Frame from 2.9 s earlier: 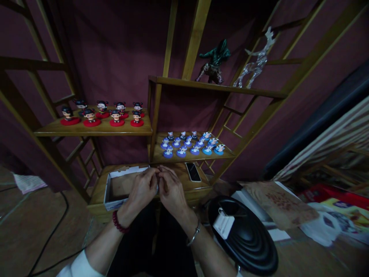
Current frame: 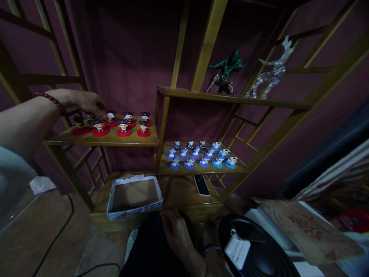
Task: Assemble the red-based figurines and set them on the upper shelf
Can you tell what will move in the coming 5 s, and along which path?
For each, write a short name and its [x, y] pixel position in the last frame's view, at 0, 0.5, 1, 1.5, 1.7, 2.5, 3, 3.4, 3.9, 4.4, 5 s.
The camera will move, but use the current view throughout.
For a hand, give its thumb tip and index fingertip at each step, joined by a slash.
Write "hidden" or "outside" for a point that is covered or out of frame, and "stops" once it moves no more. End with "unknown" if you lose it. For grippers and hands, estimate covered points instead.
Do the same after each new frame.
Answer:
left hand: [108, 108]/[104, 106] [126, 109]/[120, 111] [118, 125]/[116, 121] [125, 116]/[127, 111] [130, 119]/[133, 114] unknown
right hand: [168, 217]/[160, 216] [169, 218]/[161, 216] [168, 218]/[161, 216] [170, 219]/[163, 216] [171, 219]/[164, 216] [172, 220]/[164, 218] [170, 223]/[163, 220] [173, 228]/[166, 224] [193, 234]/[186, 226] [206, 237]/[199, 230] [209, 219]/[203, 211]

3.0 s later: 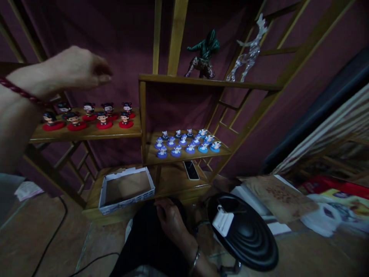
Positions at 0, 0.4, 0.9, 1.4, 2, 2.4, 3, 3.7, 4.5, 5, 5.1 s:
right hand: [161, 207]/[154, 205] [163, 211]/[156, 208] [183, 213]/[176, 208] [195, 215]/[189, 209] [198, 199]/[193, 193] [198, 202]/[195, 195] [201, 206]/[198, 202] [195, 181]/[200, 174] [190, 178]/[197, 172] stops

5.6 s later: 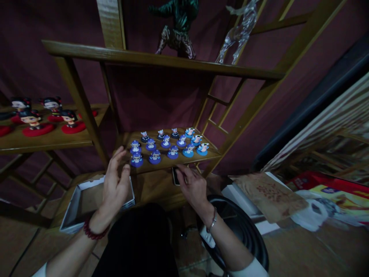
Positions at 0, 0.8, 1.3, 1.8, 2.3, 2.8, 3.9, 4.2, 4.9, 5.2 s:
left hand: [127, 164]/[126, 151] [125, 145]/[134, 146] [129, 145]/[137, 148] [129, 145]/[138, 149] [130, 145]/[138, 149] [129, 147]/[137, 150] stops
right hand: [179, 172]/[176, 167] [150, 144]/[144, 136] [150, 147]/[145, 143] [150, 147]/[145, 144] [150, 147]/[145, 144] [144, 135]/[143, 133] [145, 138]/[141, 134] [145, 138]/[140, 134] [160, 133]/[156, 127] [161, 136]/[157, 132]

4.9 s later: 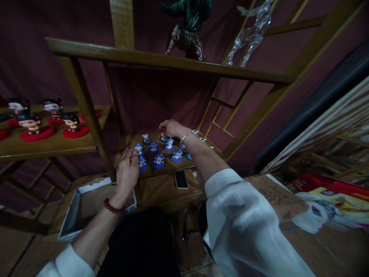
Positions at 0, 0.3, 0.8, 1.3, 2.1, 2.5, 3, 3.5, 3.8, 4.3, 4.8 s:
right hand: [163, 136]/[159, 129] [165, 139]/[160, 134] [162, 139]/[158, 135] [161, 140]/[157, 135] [178, 137]/[175, 132] [178, 136]/[174, 132] [177, 135]/[173, 133] [183, 130]/[182, 126] [191, 132]/[190, 128] [194, 135]/[192, 129] [194, 133]/[191, 130]

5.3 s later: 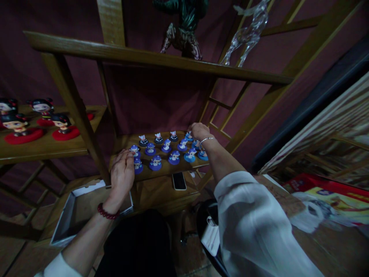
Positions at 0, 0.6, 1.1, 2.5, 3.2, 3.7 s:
right hand: [191, 133]/[188, 131] [192, 128]/[190, 126] [182, 147]/[177, 139] [197, 138]/[191, 134] [198, 147]/[193, 142] [197, 147]/[192, 142]

